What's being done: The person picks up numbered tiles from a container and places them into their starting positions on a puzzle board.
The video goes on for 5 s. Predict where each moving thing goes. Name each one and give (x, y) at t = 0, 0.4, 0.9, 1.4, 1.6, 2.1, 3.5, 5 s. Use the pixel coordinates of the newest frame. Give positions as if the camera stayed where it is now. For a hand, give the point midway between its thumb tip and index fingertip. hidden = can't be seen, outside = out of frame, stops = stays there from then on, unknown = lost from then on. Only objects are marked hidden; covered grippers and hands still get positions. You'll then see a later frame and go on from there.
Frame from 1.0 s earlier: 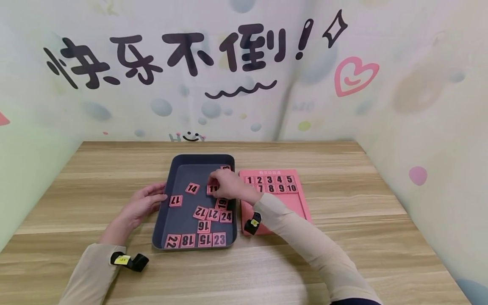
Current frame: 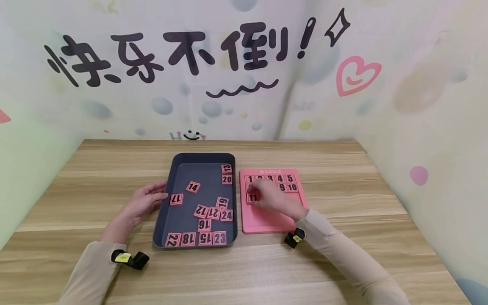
pink number 12 tile: (201, 211) (201, 211) (201, 211) (201, 211) (201, 211) (201, 211) (248, 196) (272, 206)
right hand: (249, 199) (249, 200) (243, 193) (210, 198) (202, 203) (198, 210) (246, 199) (270, 200)

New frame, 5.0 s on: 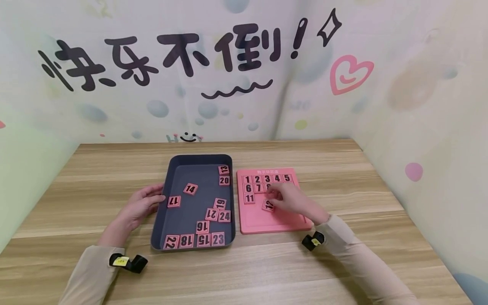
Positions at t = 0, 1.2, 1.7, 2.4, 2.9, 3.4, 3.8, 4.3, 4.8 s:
pink number 12 tile: (269, 205) (260, 198) (260, 197) (260, 197) (260, 197) (260, 197) (260, 197) (260, 197) hidden
right hand: (267, 200) (262, 198) (247, 189) (211, 199) (199, 208) (196, 212) (196, 214) (202, 209) (213, 182)

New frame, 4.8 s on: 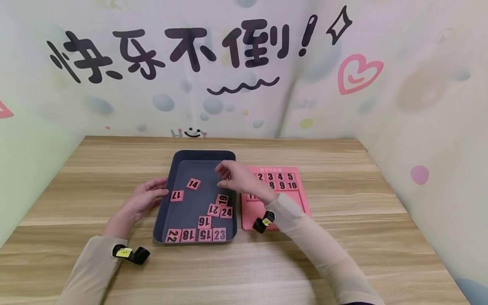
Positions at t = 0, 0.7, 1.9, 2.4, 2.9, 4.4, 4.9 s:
pink number 13 tile: hidden hidden (219, 169) (217, 170) (215, 172) (263, 186) (275, 197)
right hand: (216, 179) (217, 165) (215, 161) (214, 167) (213, 171) (258, 187) (271, 197)

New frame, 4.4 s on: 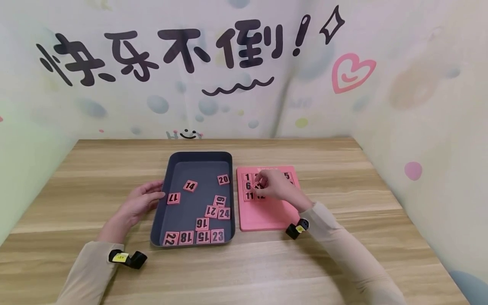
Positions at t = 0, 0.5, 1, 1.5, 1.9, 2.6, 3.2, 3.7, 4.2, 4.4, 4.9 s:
pink number 13 tile: (260, 186) (272, 196) (274, 199) (273, 198) (272, 198) stops
right hand: (254, 187) (268, 197) (273, 202) (272, 203) (273, 201) (272, 196) (235, 179) (197, 174) (189, 180) (189, 184) (191, 184)

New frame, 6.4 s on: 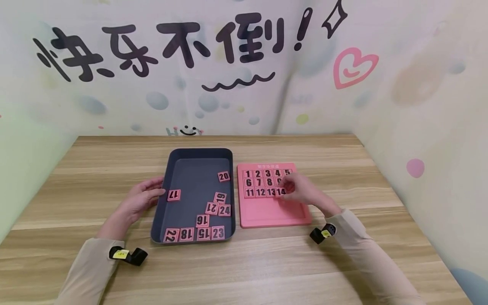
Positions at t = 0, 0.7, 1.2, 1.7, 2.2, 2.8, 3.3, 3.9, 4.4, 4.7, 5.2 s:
pink number 15 tile: (203, 234) (203, 234) (203, 234) (203, 234) (203, 234) (203, 231) (203, 227) (201, 227) (230, 206) (261, 203) (281, 207)
right hand: (279, 194) (284, 193) (278, 188) (228, 197) (202, 226) (204, 230) (203, 225) (203, 226) (232, 209) (261, 207) (281, 209)

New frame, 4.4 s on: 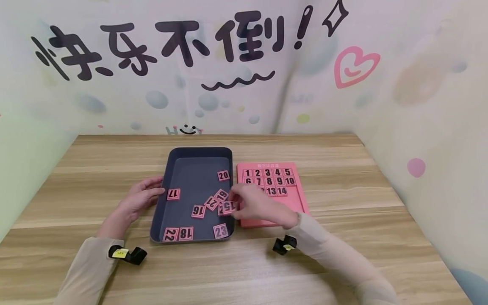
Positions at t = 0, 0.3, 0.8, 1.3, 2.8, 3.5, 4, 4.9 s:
pink number 15 tile: (230, 206) (260, 203) (281, 207) (286, 204) (295, 198) (293, 190) stops
right hand: (231, 209) (260, 206) (280, 209) (281, 208) (296, 198) (291, 189) (242, 181) (196, 210)

